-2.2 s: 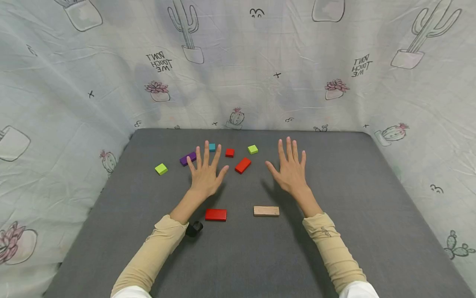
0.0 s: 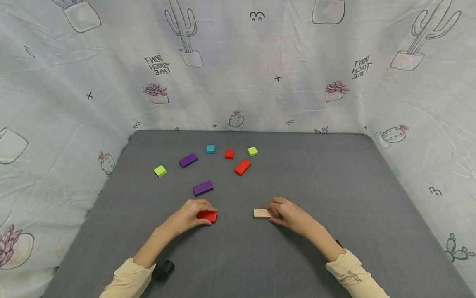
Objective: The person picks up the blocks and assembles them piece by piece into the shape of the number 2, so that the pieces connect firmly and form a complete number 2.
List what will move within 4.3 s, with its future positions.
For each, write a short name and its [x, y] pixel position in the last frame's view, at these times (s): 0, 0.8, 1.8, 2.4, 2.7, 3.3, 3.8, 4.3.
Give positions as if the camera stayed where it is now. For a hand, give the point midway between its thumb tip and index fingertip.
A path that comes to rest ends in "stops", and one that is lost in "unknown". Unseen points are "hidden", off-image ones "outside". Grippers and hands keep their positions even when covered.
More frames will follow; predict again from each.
natural wood rectangular block: [265, 214] [265, 210] [251, 208] [243, 209] [240, 209] [239, 212] [239, 213] [234, 215]
right hand: [265, 217] [267, 215] [252, 214] [244, 214] [241, 214] [240, 216] [239, 217] [234, 219]

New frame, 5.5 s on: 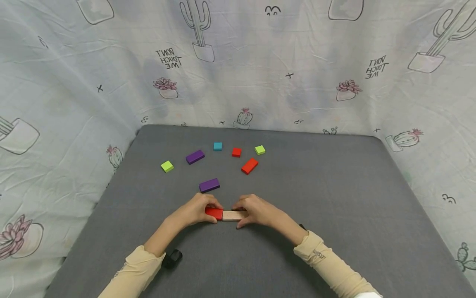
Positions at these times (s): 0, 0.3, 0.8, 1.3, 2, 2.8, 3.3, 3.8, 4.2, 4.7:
purple rectangular block: [210, 185] [210, 185] [210, 185] [210, 185] [210, 185] [211, 186] [211, 187] [214, 181] [211, 190] [210, 196]
left hand: [217, 218] [217, 219] [215, 215] [215, 216] [216, 216] [209, 189] [209, 188] [212, 182] [209, 191] [208, 198]
right hand: [231, 221] [223, 220] [220, 220] stops

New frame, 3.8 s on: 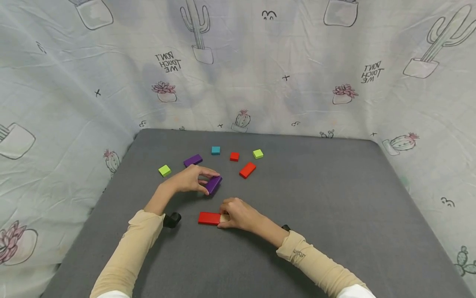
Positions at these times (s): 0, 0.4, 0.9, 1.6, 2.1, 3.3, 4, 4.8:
purple rectangular block: [213, 185] [209, 194] [209, 201] [210, 201] stops
left hand: [211, 187] [207, 196] [206, 203] [208, 202] [206, 202] [209, 201] [209, 202] [207, 212]

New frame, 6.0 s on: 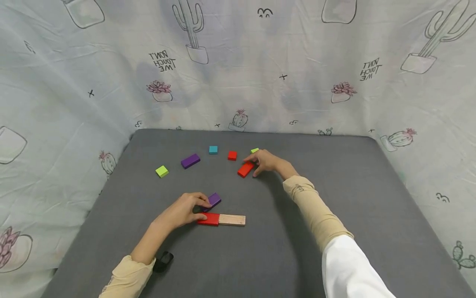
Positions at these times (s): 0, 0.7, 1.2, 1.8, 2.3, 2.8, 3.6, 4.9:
red rectangular block: [245, 169] [239, 173] [230, 178] [226, 180] [226, 182] [224, 183] stops
right hand: [247, 169] [237, 171] [227, 177] [224, 178] [225, 180] [222, 183] [222, 185] [252, 148]

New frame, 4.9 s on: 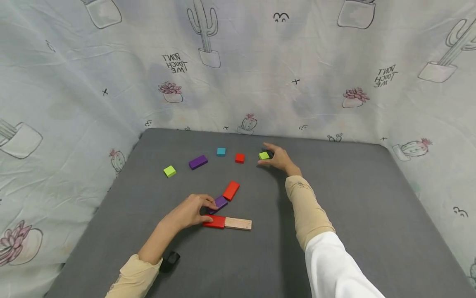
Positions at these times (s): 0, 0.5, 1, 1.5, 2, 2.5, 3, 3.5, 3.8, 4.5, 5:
small lime green square block: [264, 156] [264, 154] [264, 152] [258, 149] [246, 153] [236, 159] [233, 166] [235, 170] stops
right hand: [260, 153] [261, 154] [261, 152] [255, 149] [243, 154] [232, 161] [227, 168] [230, 173] [229, 174] stops

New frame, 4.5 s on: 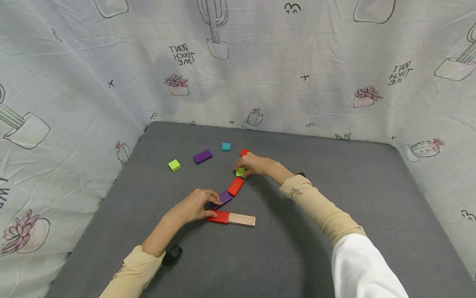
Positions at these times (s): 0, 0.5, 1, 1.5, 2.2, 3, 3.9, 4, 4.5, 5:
small red square block: [245, 152] [245, 152] [245, 152] [245, 152] [245, 155] [249, 146] [233, 153] [233, 154] [231, 158] [234, 163]
right hand: [236, 175] [235, 175] [238, 171] [255, 141] [242, 149] [245, 145] [230, 152] [229, 154] [228, 160] [230, 165]

